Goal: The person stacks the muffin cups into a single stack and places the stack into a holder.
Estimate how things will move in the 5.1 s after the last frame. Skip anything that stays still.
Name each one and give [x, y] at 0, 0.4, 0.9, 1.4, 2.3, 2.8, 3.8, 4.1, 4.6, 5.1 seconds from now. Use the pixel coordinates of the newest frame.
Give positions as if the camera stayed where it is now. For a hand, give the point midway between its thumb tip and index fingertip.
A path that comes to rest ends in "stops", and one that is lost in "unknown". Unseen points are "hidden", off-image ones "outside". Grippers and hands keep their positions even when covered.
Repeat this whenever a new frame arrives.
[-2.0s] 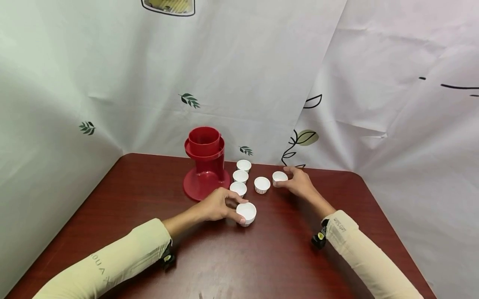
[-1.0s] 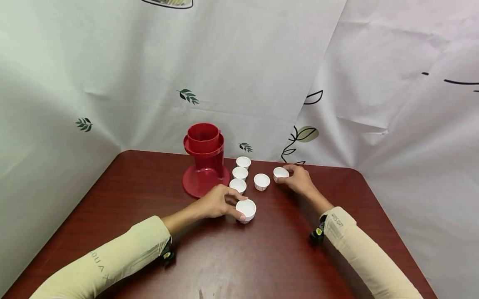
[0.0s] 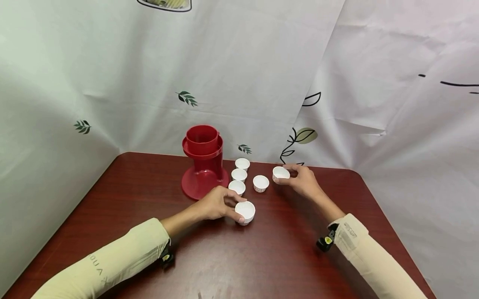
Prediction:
white muffin cup: [281, 174] [274, 174] [267, 177] [259, 183] [249, 201] [247, 206] [245, 210] stops
right hand: [276, 174] [269, 175] [262, 178] [254, 185] [242, 204] [241, 209] [242, 212] [242, 213] [242, 214] [243, 209]

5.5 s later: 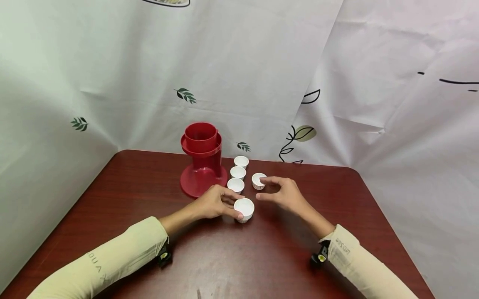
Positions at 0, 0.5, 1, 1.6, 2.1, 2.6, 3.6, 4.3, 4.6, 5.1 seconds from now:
white muffin cup: [259, 181] [259, 181] [259, 181] [259, 181] [260, 181] [260, 184] [253, 197] [246, 205] [244, 207] [243, 208]
right hand: [255, 189] [263, 181] [260, 181] [255, 180] [255, 181] [256, 184] [247, 198] [240, 207] [241, 208] [242, 211]

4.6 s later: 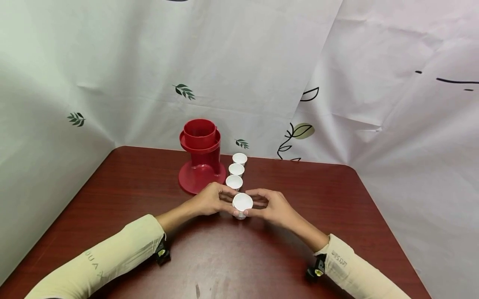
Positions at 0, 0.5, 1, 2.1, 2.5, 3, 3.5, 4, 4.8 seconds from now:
stack of white muffin cups: [242, 210] [241, 212] [242, 211] [234, 206] [229, 205] stops
white muffin cup: [242, 203] [242, 205] [242, 205] [234, 203] [229, 202] stops
left hand: [237, 207] [237, 206] [238, 207] [229, 205] [225, 204] stops
right hand: [240, 205] [240, 208] [240, 208] [239, 191] [237, 186] [230, 186] [234, 186] [231, 185] [239, 186]

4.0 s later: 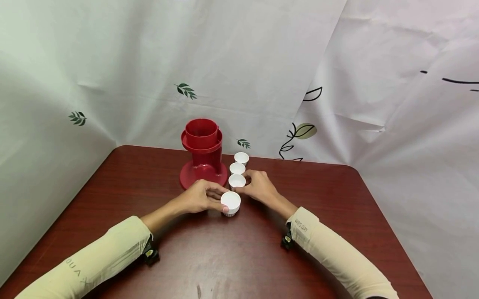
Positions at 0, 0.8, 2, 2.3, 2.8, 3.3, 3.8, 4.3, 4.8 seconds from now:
white muffin cup: [237, 182] [245, 184] [235, 195] [233, 199] [230, 201] stops
right hand: [233, 185] [241, 186] [230, 198] [227, 201] [228, 203] [229, 203] [229, 203] [228, 203] [238, 179]

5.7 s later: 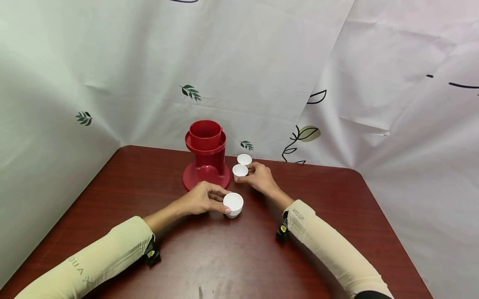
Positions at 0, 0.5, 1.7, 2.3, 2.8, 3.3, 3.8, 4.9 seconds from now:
white muffin cup: [240, 172] [239, 173] [243, 176] [240, 187] [236, 196] [234, 201] stops
right hand: [236, 176] [236, 175] [239, 178] [236, 190] [232, 198] [230, 202] stops

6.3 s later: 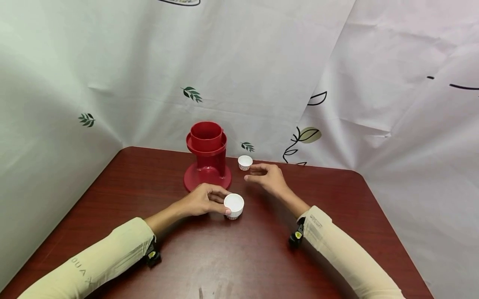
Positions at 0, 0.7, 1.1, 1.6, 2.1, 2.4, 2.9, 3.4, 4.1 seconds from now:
white muffin cup: [245, 163] [245, 163] [245, 162] [244, 162] [242, 161] [242, 160] [245, 165] [249, 169] [246, 177]
right hand: [244, 174] [245, 164] [242, 164] [242, 166] [238, 165] [237, 165] [240, 168] [244, 171] [240, 178]

